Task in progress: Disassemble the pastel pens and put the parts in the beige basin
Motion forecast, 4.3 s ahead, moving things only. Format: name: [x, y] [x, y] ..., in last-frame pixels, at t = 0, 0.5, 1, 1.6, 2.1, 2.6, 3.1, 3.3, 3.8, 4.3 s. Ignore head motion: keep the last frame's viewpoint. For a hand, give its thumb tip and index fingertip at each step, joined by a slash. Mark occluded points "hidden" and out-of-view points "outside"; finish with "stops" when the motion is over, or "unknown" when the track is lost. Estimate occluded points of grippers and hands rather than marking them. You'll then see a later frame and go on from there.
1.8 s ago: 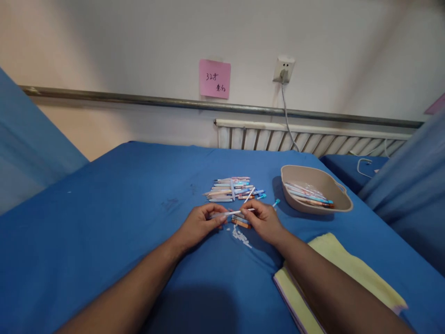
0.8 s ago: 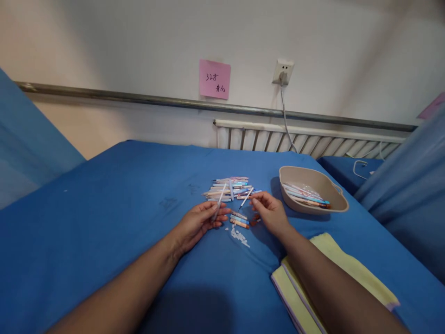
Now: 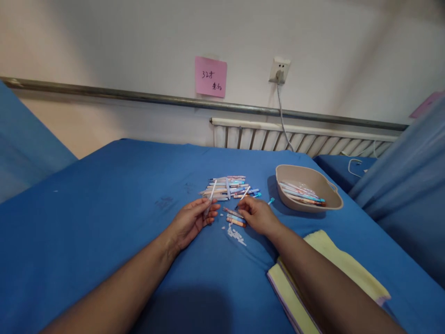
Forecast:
pale pink pen barrel: [211, 196] [216, 199] [224, 204] [224, 213] [220, 214] [220, 208] [217, 209] [220, 210] [219, 210] [223, 210]
pink pen grip section: [233, 212] [243, 199] [242, 197] [237, 209] [237, 211] [243, 206] stops
left hand: [213, 203]/[214, 202] [217, 206]/[216, 205] [221, 213]/[222, 211] [222, 217]/[226, 216] [223, 218]/[226, 216] [215, 203]/[218, 211] [219, 213]/[218, 204] [219, 210]/[220, 209] [220, 213]/[219, 203] [220, 210]/[220, 201]
right hand: [240, 212]/[238, 208] [243, 203]/[239, 200] [250, 197]/[246, 198] [240, 207]/[236, 209] [238, 210]/[234, 210] stops

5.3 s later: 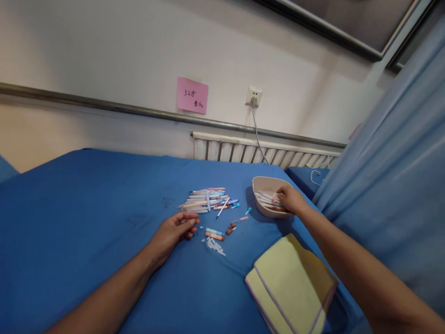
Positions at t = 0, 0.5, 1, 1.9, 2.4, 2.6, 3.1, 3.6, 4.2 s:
white pen refill: [222, 208] [220, 213] [224, 220] [222, 224] [223, 223] [223, 222] [224, 218] [221, 210] [220, 212]
left hand: [199, 220]/[198, 218] [191, 215]/[189, 213] [167, 206]/[168, 203] [178, 220]/[179, 222] [192, 231]/[194, 231] [194, 231]/[197, 232] [192, 223]/[194, 221] stops
right hand: [279, 196]/[276, 194] [226, 211]/[221, 209] [230, 219]/[227, 219] [229, 228]/[227, 223] [231, 231]/[230, 224] [232, 231]/[230, 222] [232, 228]/[231, 221] [231, 210]/[228, 212] [231, 211]/[228, 214]

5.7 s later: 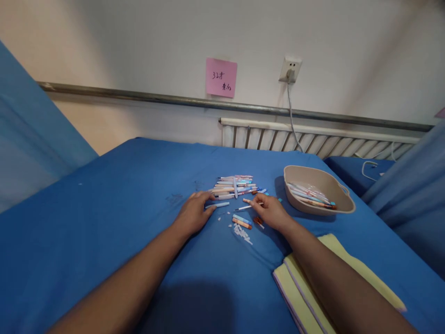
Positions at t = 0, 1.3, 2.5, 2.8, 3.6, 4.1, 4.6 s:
light blue pen barrel: [219, 205] [224, 203] [224, 203] [224, 203] [220, 200] [222, 202] [231, 210]
white pen refill: [245, 208] [234, 210] [233, 207] [233, 206] [244, 200] [243, 201] hidden
left hand: [215, 207]/[217, 203] [221, 212]/[222, 215] [224, 209]/[226, 209] [224, 212]/[225, 200] [216, 203]/[218, 202] [218, 204]/[220, 203] [227, 212]/[230, 211]
right hand: [251, 202]/[254, 208] [239, 206]/[241, 210] [239, 207]/[240, 211] [239, 207]/[240, 210] [249, 201]/[250, 204] [249, 201]/[249, 205] [243, 205]/[238, 199]

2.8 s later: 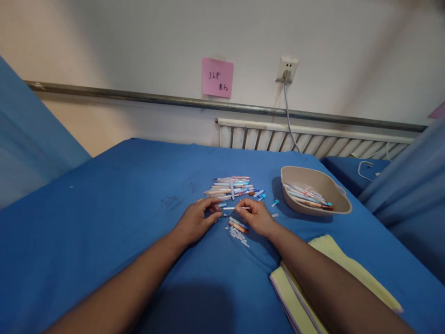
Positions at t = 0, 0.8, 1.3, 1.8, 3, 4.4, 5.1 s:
light blue pen barrel: [221, 205] [216, 203] [218, 205] [228, 213] [219, 198] [230, 209] [222, 210]
white pen refill: [230, 209] [241, 202] [240, 203] hidden hidden hidden hidden
light blue pen grip section: [238, 222] [238, 222] [238, 222] [238, 222] [237, 217] [246, 205] [244, 207]
left hand: [221, 215]/[222, 202] [213, 205]/[214, 204] [214, 207]/[216, 206] [224, 215]/[226, 214] [220, 205]/[221, 202] [225, 212]/[228, 213] [227, 213]/[225, 208]
right hand: [236, 209]/[237, 213] [246, 203]/[247, 206] [246, 203]/[247, 207] [240, 207]/[234, 201] [245, 220]/[240, 217] [241, 207]/[239, 205] [238, 210]/[236, 208]

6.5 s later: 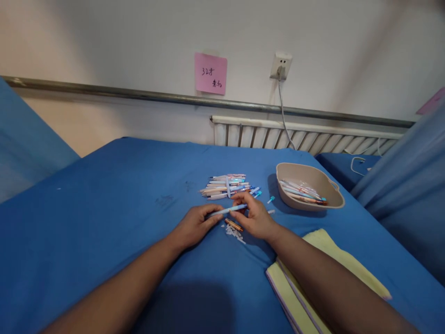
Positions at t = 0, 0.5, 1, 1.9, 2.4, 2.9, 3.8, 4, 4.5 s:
light blue pen barrel: [222, 212] [218, 204] [219, 201] [222, 208] [223, 210] [224, 211] [224, 212] [225, 212] [227, 211]
light blue pen grip section: [239, 208] [234, 200] [229, 193] [234, 202] [235, 205] [237, 207] [237, 208] [239, 208] [240, 206]
left hand: [224, 217]/[229, 216] [221, 212]/[215, 210] [221, 209]/[219, 208] [222, 213]/[223, 216] [223, 215]/[224, 218] [223, 216]/[225, 217] [222, 216]/[224, 220] [223, 217]/[224, 221] [228, 216]/[230, 217]
right hand: [234, 214]/[232, 200] [259, 193]/[258, 191] [248, 220]/[247, 217] [251, 200]/[251, 195] [252, 201]/[253, 197] [252, 202]/[252, 197] [249, 206]/[253, 208] [249, 206]/[252, 209] [250, 200]/[247, 212]

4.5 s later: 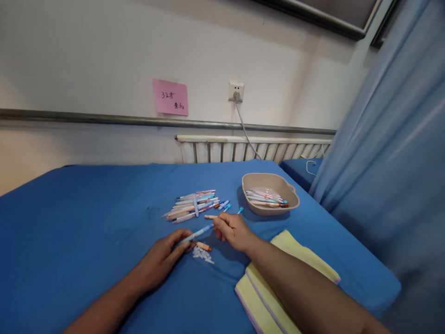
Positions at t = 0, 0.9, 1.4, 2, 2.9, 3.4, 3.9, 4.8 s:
light blue pen barrel: [193, 237] [261, 187] [267, 196] [269, 197] hidden hidden hidden hidden
lavender pen barrel: [196, 206] [196, 206] [196, 206] [196, 206] [196, 206] [196, 206] [196, 206] [197, 220]
left hand: [193, 241]/[197, 243] [256, 191]/[257, 191] [259, 198]/[261, 197] [265, 191]/[265, 190] [170, 231]/[173, 227] [172, 229]/[176, 225] [179, 232]/[189, 220] [170, 223]/[172, 221]
right hand: [214, 220]/[215, 232] [210, 227]/[207, 234] [207, 237]/[198, 231] [212, 234]/[203, 236] [229, 210]/[228, 219] [231, 209]/[230, 215] [209, 218]/[205, 214] [204, 227]/[205, 224]

